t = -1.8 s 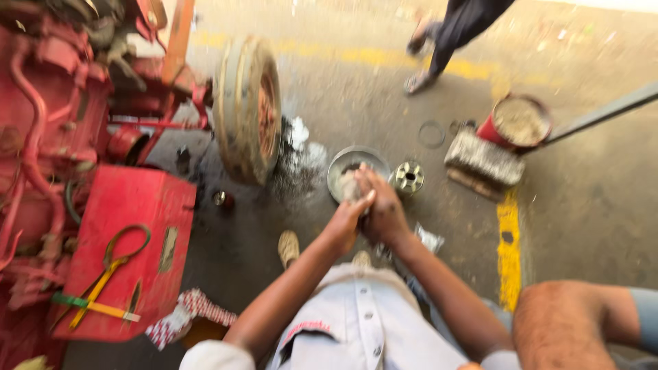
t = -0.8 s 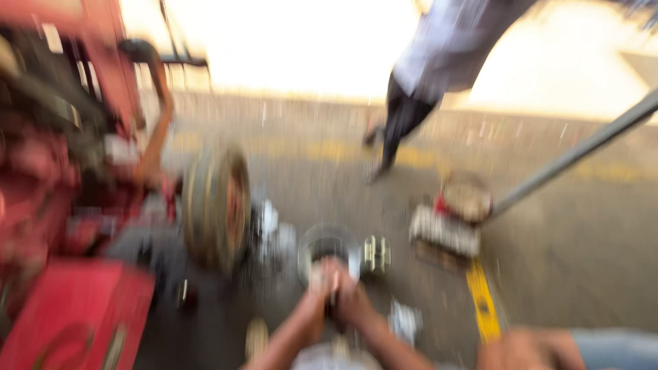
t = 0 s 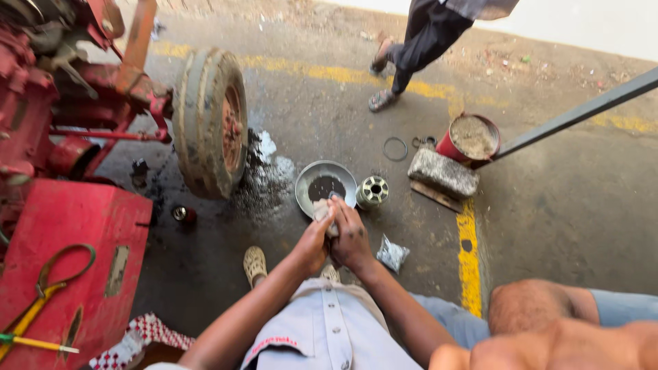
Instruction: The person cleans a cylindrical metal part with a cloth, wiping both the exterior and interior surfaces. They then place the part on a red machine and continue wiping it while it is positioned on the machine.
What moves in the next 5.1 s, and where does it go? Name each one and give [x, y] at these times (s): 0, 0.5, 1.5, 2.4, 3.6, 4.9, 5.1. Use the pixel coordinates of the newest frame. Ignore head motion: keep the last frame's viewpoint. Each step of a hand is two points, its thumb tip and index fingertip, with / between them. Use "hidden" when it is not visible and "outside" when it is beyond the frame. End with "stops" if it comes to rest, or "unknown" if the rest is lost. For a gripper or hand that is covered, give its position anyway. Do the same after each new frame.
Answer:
grey wiping cloth: [324, 214] [328, 212] [335, 216] [358, 203] [377, 211] [393, 190] [389, 182]
left hand: [330, 211]/[341, 205] [326, 205]/[342, 200] [327, 192]/[334, 196] [349, 191]/[360, 188] [369, 229]/[373, 228] [364, 192]/[363, 182] [362, 185]/[362, 175]
right hand: [334, 223]/[330, 200] [334, 223]/[332, 196] [344, 219]/[333, 211] [357, 204]/[360, 205] [376, 211]/[376, 209] [412, 181]/[397, 175] [407, 176]/[396, 170]

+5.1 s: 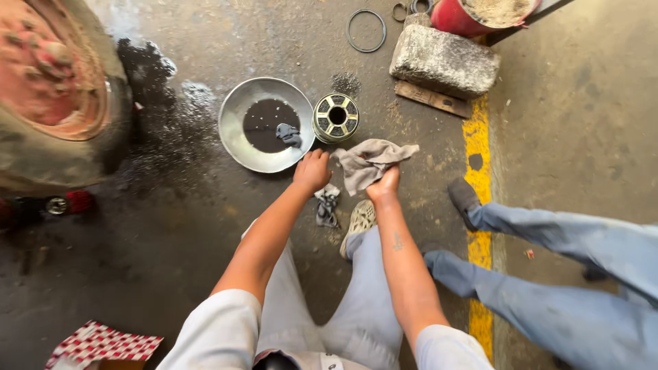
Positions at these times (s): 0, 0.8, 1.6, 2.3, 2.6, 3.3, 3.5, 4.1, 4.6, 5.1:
grey wiping cloth: [370, 161] [375, 146] [352, 245] [354, 353] [398, 225] [337, 346] [343, 229] outside outside [513, 311]
round spoked metal mesh filter: [336, 115] [327, 104] [320, 209] [311, 265] [326, 267] [314, 326] [322, 335] outside outside outside
left hand: [330, 171]/[328, 153] [333, 130]/[325, 114] [320, 208]/[315, 197] [285, 284]/[292, 260] [254, 318]/[285, 297] outside/[296, 331] outside/[304, 361] outside outside outside
right hand: [397, 149]/[380, 142] [395, 142]/[378, 134] [352, 265]/[345, 246] [401, 341]/[363, 316] [404, 225]/[363, 223] [401, 349]/[346, 311] [401, 267]/[369, 257] outside/[517, 348] outside [606, 332]/[577, 283]

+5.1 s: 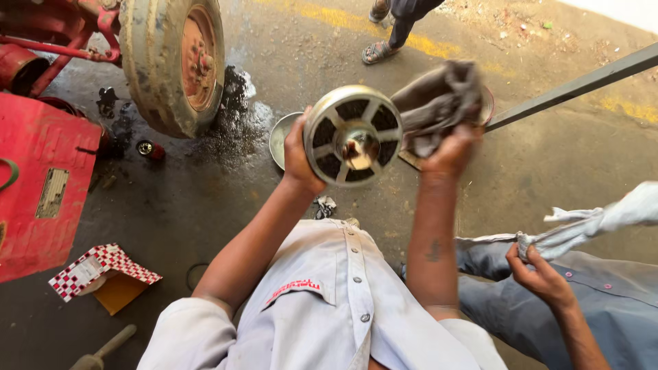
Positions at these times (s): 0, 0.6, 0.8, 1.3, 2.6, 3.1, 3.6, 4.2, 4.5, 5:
grey wiping cloth: [440, 105] [387, 149] [365, 149] [398, 117] [416, 120] [353, 186] [379, 165] [390, 192] [438, 127] [353, 143]
round spoked metal mesh filter: [354, 136] [340, 112] [338, 108] [352, 126] [338, 99] [381, 120] [373, 120] [371, 116] [363, 107] [352, 89]
left hand: [306, 110]/[336, 105] [289, 107]/[313, 94] [285, 110]/[308, 93] [303, 116]/[330, 104] [286, 82]/[309, 82] [367, 131]/[366, 112] [361, 136]/[361, 109] [359, 118]/[354, 92] [337, 100]/[337, 89] [312, 93]/[321, 96]
right hand: [470, 105]/[464, 90] [388, 168]/[390, 165] [357, 177]/[363, 167] [396, 124]/[399, 120] [399, 147]/[411, 133] [350, 171]/[350, 146] [367, 164]/[368, 149] [411, 174]/[395, 158] [405, 155]/[411, 144] [334, 168]/[338, 157]

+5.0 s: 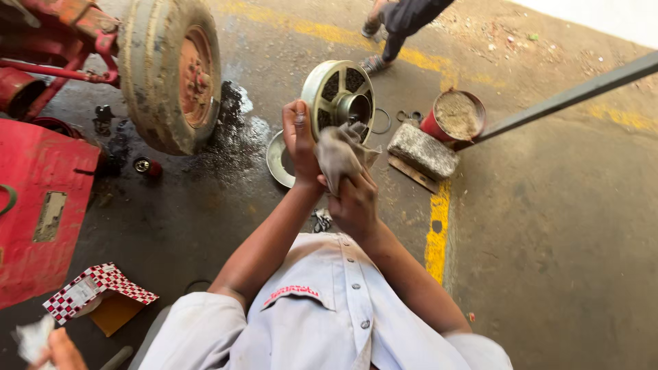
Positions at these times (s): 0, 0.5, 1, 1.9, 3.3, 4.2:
grey wiping cloth: [342, 155] [399, 107] [424, 109] [409, 152] [441, 142] [406, 155]
round spoked metal mesh filter: [338, 103] [364, 144] [395, 170] [367, 161] [390, 144] [375, 142]
left hand: [299, 110]/[309, 111] [336, 133]/[347, 139] [391, 226]/[403, 168] [358, 162]/[352, 131] [363, 121]/[373, 107] [351, 124]/[363, 113]
right hand: [326, 181]/[329, 169] [387, 150]/[382, 135] [452, 132]/[427, 145] [371, 182]/[379, 159] [405, 157]/[409, 147] [377, 165]/[379, 154]

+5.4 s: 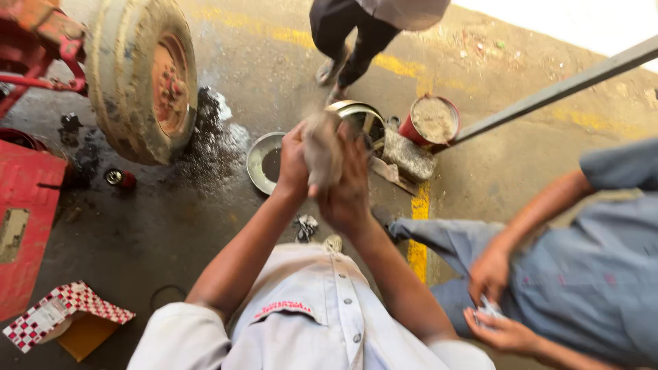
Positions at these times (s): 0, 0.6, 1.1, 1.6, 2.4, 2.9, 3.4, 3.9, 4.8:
grey wiping cloth: [323, 150] [357, 156] [371, 131] [377, 105] [321, 139] [320, 146] [317, 145] hidden hidden
round spoked metal mesh filter: [357, 128] [349, 130] [336, 128] [335, 125] [316, 116] [306, 118] [300, 114] [311, 150] [246, 173]
left hand: [322, 131]/[329, 115] [312, 122]/[323, 108] [302, 113]/[312, 97] [312, 112]/[319, 99] [283, 105]/[296, 92] [263, 104]/[280, 92] [246, 103]/[266, 94] [259, 124]/[284, 118] [214, 198]/[232, 169]
right hand: [314, 189]/[326, 154] [339, 171]/[348, 143] [353, 147]/[384, 118] [345, 131]/[392, 92] [310, 152]/[331, 116] [314, 160]/[307, 146] [319, 161]/[312, 143] [356, 130]/[325, 122] [288, 136]/[276, 143]

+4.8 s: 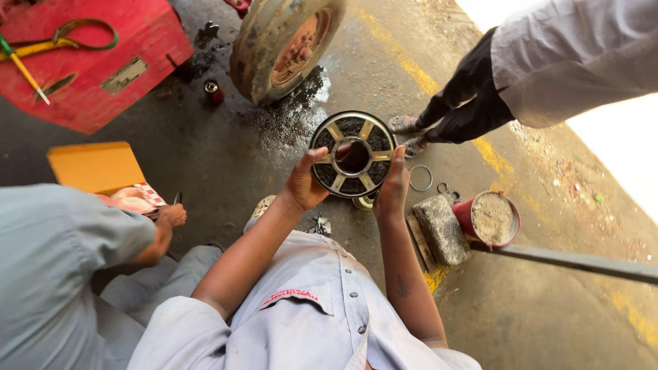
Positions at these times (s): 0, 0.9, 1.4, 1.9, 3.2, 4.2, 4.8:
grey wiping cloth: hidden hidden hidden outside [288, 16] [290, 15] [291, 10]
round spoked metal mesh filter: [352, 154] [284, 59] [303, 11] outside outside outside outside
left hand: [324, 152]/[345, 143] [257, 47]/[279, 51] outside/[297, 17] outside outside/[288, 2] outside outside
right hand: [404, 153]/[385, 151] [273, 88]/[287, 56] [294, 44]/[301, 9] outside outside outside outside

